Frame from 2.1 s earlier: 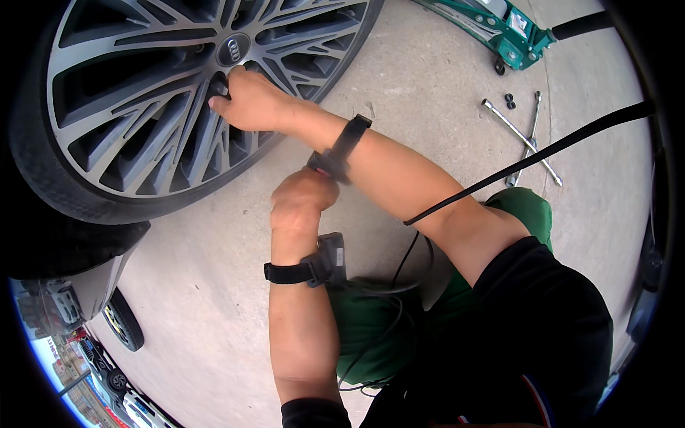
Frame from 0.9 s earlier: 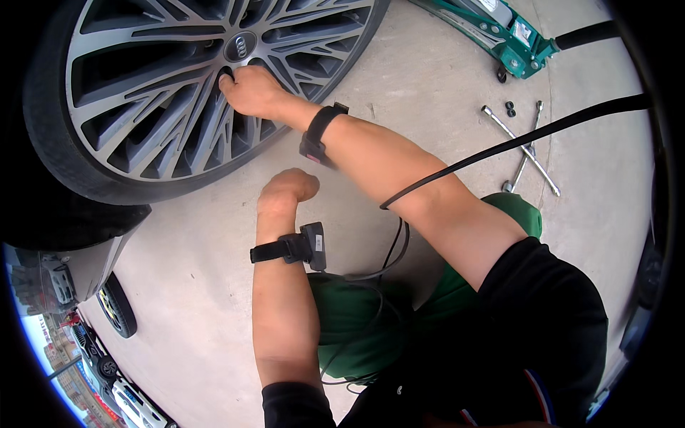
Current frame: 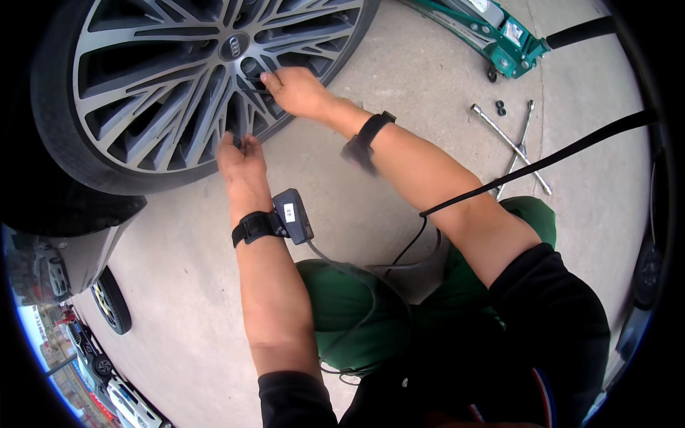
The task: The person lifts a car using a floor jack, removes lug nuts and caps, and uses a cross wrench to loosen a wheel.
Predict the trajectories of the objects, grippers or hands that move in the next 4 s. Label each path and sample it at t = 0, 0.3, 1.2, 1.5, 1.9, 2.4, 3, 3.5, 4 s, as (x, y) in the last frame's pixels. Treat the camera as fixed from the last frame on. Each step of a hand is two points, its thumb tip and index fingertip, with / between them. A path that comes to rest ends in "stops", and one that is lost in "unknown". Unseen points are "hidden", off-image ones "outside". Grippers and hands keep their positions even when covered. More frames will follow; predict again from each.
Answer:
black cap puller tool: (260, 81) (256, 68) hidden hidden (266, 111) (260, 112) (267, 41) hidden hidden
dark plastic lug cap: hidden hidden hidden (247, 134) (258, 127) (255, 129) (254, 135) (259, 135) (262, 133)
dark plastic lug cap: (248, 66) (248, 64) (248, 65) (247, 64) (254, 104) (247, 115) (246, 124) (251, 123) (255, 121)
left hand: (224, 134)/(232, 136) (229, 122)/(236, 126) (238, 121)/(245, 124) (240, 127)/(245, 128) (243, 115)/(254, 114) (232, 109)/(244, 107) (238, 117)/(254, 113) (242, 118)/(257, 115) (245, 113)/(262, 111)
right hand: (262, 80)/(278, 95) (261, 64)/(275, 73) (255, 56)/(244, 73) (250, 62)/(250, 75) (264, 106)/(272, 126) (251, 109)/(269, 124) (272, 33)/(270, 61) (266, 35)/(261, 57) (273, 34)/(254, 44)

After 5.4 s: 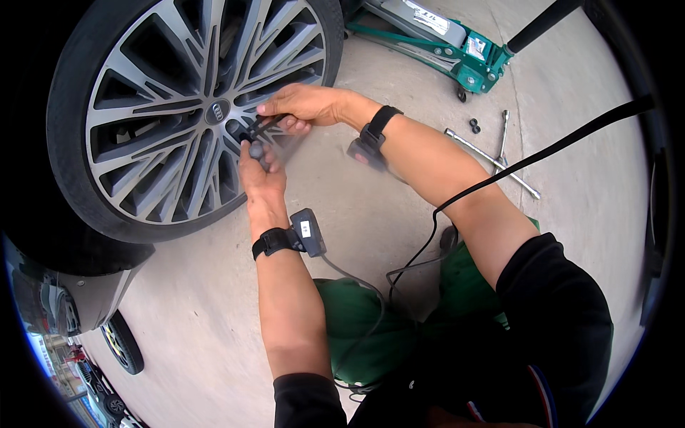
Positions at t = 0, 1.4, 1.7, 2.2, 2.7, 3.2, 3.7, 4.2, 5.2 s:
black cap puller tool: (267, 124) (452, 116) stops
silver wheel lock socket: (481, 201) (481, 201) (481, 201) (445, 178) (384, 143) (289, 100) (236, 124) stops
left hand: (245, 140)/(260, 141) (316, 105)/(323, 111) (318, 103)/(323, 110) (326, 101)/(330, 108) (347, 107)/(342, 114) (334, 183)/(327, 187) (300, 204)/(297, 214) (301, 212)/(292, 217) (294, 210)/(290, 217)
right hand: (262, 111)/(270, 128) (458, 129)/(458, 123) (496, 136)/(501, 133) (488, 188)/(498, 187) (476, 199)/(479, 193) (278, 94)/(289, 98) (246, 121)/(252, 116) (245, 124)/(251, 115) (235, 123)/(238, 135)

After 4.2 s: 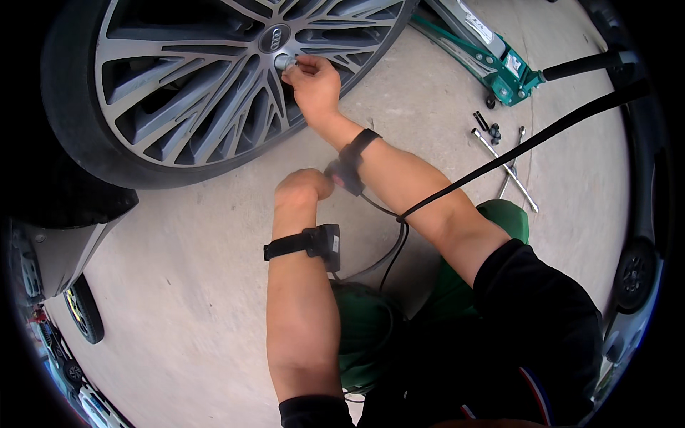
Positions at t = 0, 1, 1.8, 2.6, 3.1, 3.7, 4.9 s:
chrome cross wrench: (511, 170) (511, 170) (513, 174) (538, 160) (440, 110) (384, 135) (359, 149)
left hand: (333, 179)/(315, 184) (321, 176)/(309, 184) (377, 156)/(351, 156) (449, 116)/(426, 123) (394, 175)/(371, 188) (337, 205)/(325, 219) (299, 210)/(285, 225)
right hand: (292, 65)/(298, 59) (278, 62)/(276, 78) (503, 172)/(507, 179) (527, 189)/(523, 207) (460, 157)/(473, 174) (417, 181)/(432, 197) (371, 176)/(380, 195)

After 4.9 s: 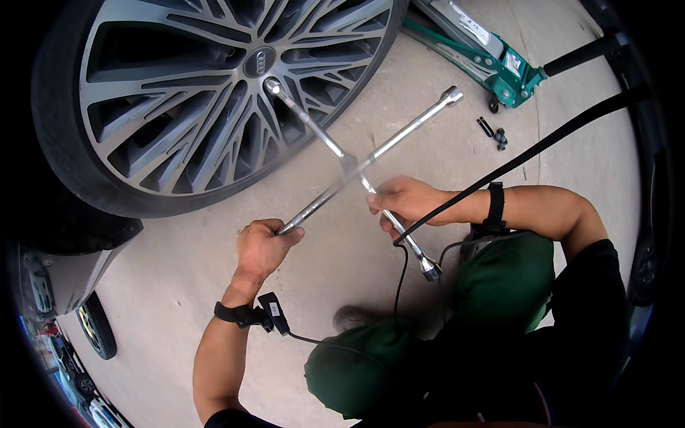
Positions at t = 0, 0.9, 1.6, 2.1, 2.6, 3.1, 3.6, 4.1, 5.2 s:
left hand: (299, 232)/(285, 246) (298, 231)/(281, 243) (297, 239)/(282, 248) (307, 228)/(289, 237) (307, 230)/(293, 235) (295, 236)/(288, 242) (296, 241)/(289, 246) (301, 241)/(291, 245) (365, 185)/(358, 188)
right hand: (368, 194)/(380, 213) (362, 143)/(354, 138) (361, 147)/(354, 141) (442, 81)/(432, 97) (450, 79)/(442, 83) (451, 89)/(450, 89) (458, 100)/(456, 100) (457, 98)/(456, 98) (393, 68)/(379, 102)

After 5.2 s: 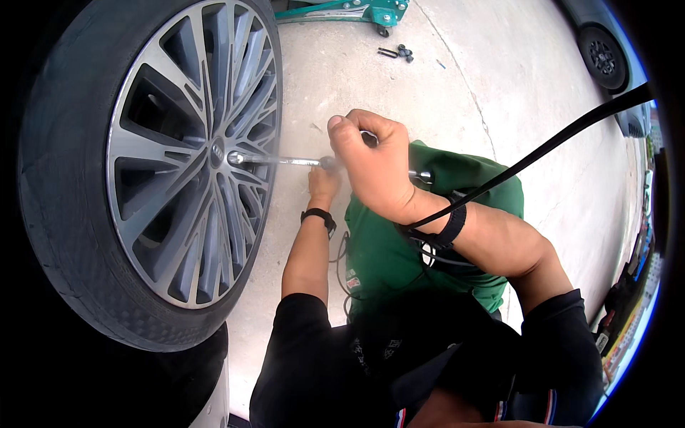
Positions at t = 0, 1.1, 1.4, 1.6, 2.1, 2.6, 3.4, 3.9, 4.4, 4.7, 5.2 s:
chrome cross wrench: (330, 163) (326, 154) (328, 161) (330, 164) (327, 165) (329, 161) (336, 170) (338, 176) (342, 175) (338, 159) (347, 167)
left hand: (335, 165)/(331, 170) (343, 141)/(355, 147) (336, 148)/(351, 157) (336, 153)/(350, 161) (349, 159)/(358, 168) (344, 160)/(354, 167) (344, 163)/(350, 164) (349, 170)/(356, 168) (346, 172)/(353, 165) (349, 173)/(355, 162) (343, 237)/(341, 219)
right hand: (335, 127)/(337, 147) (398, 129)/(397, 124) (407, 155)/(409, 172) (406, 172)/(407, 182) (407, 175)/(407, 185) (402, 178)/(397, 182) (403, 189)/(399, 196) (407, 187)/(401, 180) (407, 179)/(408, 188) (403, 202)/(401, 210) (409, 188)/(389, 196)

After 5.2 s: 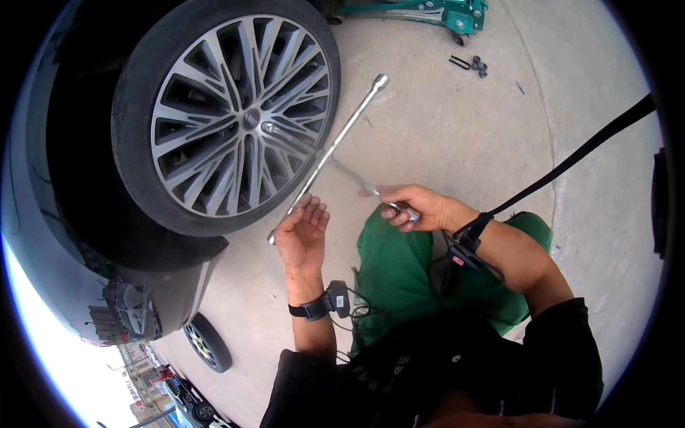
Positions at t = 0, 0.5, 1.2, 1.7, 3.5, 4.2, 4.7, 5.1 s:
chrome cross wrench: (326, 156) (324, 161) (362, 142) (395, 107) (400, 85) (333, 138) (324, 126) (326, 125)
silver wheel lock socket: hidden hidden (267, 127) (328, 138) (457, 127) stops
steel lug bolt: hidden hidden hidden (324, 127) (467, 99) stops
left hand: (299, 210)/(309, 197) (256, 142)/(266, 144) (264, 125)/(274, 122) (330, 144)/(334, 147) (380, 89)/(393, 89) (314, 157)/(328, 128) (316, 187)/(325, 172) (317, 188)/(311, 201)
right hand: (383, 197)/(366, 198) (379, 196)/(378, 190) (410, 183)/(413, 184) (413, 159)/(414, 170) (425, 148)/(424, 152) (404, 182)/(399, 169) (399, 158)/(393, 147) (396, 155)/(393, 148)

